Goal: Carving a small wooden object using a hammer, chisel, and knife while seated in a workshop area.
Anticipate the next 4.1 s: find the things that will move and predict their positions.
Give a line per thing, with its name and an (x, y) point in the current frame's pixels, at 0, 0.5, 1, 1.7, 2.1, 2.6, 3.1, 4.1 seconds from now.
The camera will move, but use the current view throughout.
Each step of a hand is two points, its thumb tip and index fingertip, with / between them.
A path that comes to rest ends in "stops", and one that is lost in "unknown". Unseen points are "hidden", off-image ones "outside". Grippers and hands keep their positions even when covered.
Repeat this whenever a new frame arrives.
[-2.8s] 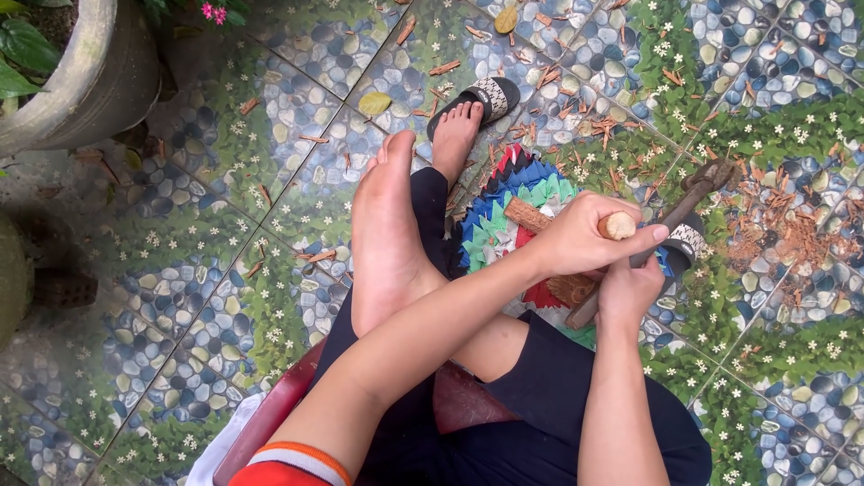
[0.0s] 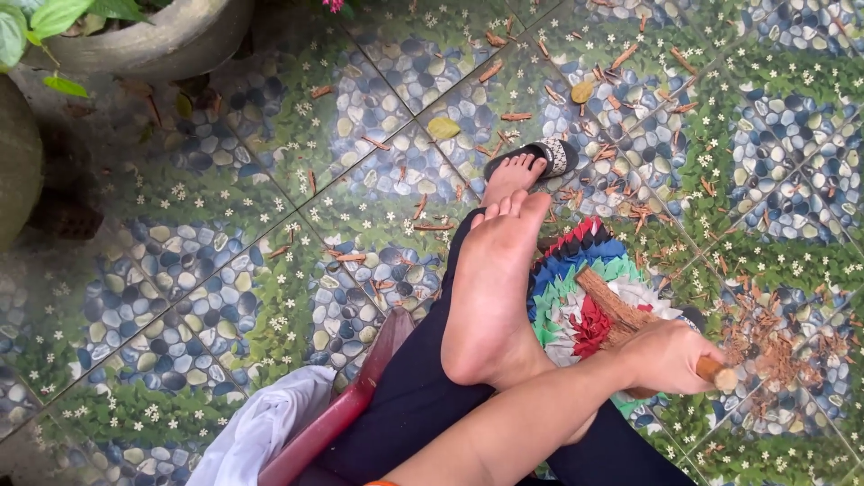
claw hammer with wooden handle: hidden hidden (734, 436) (723, 441) (746, 455) (763, 471) outside (777, 473)
chisel with wooden handle: (710, 370) (705, 368) (699, 359) (685, 334) stops
left hand: (723, 390)/(713, 388) (709, 384)/(708, 386) (696, 370)/(692, 379) (689, 358)/(675, 351) stops

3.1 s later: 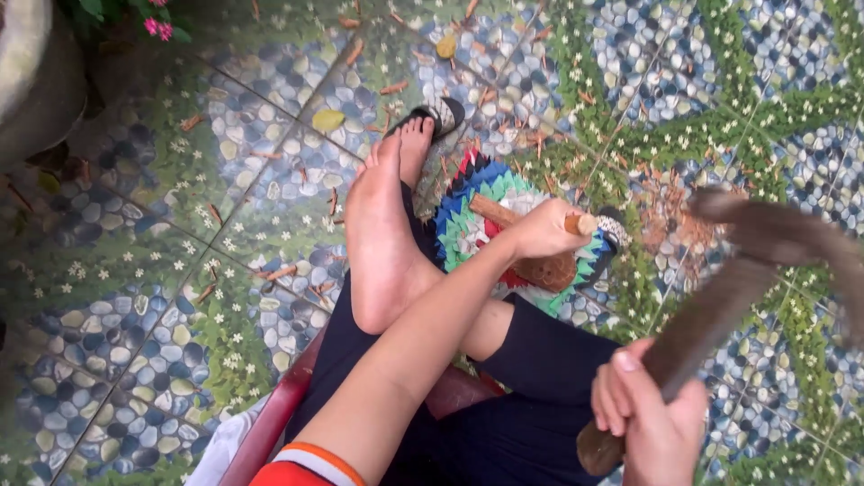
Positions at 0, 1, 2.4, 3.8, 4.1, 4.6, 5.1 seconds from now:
claw hammer with wooden handle: (713, 311) (650, 297) (685, 233) (596, 199) stops
chisel with wooden handle: (575, 224) (576, 225) (569, 217) (585, 186) (582, 183) (571, 184) (570, 181)
left hand: (591, 243)/(569, 240) (590, 241)/(568, 240) (586, 232)/(564, 231) (601, 207)/(585, 221) (600, 211)/(586, 222) (581, 205)/(571, 212) (582, 204)/(569, 210)
right hand: (618, 356)/(618, 368) (574, 345)/(574, 357) (615, 268)/(617, 286) (572, 212)/(562, 228) (568, 214)/(561, 232) (566, 216)/(561, 232) (561, 220)/(557, 238)

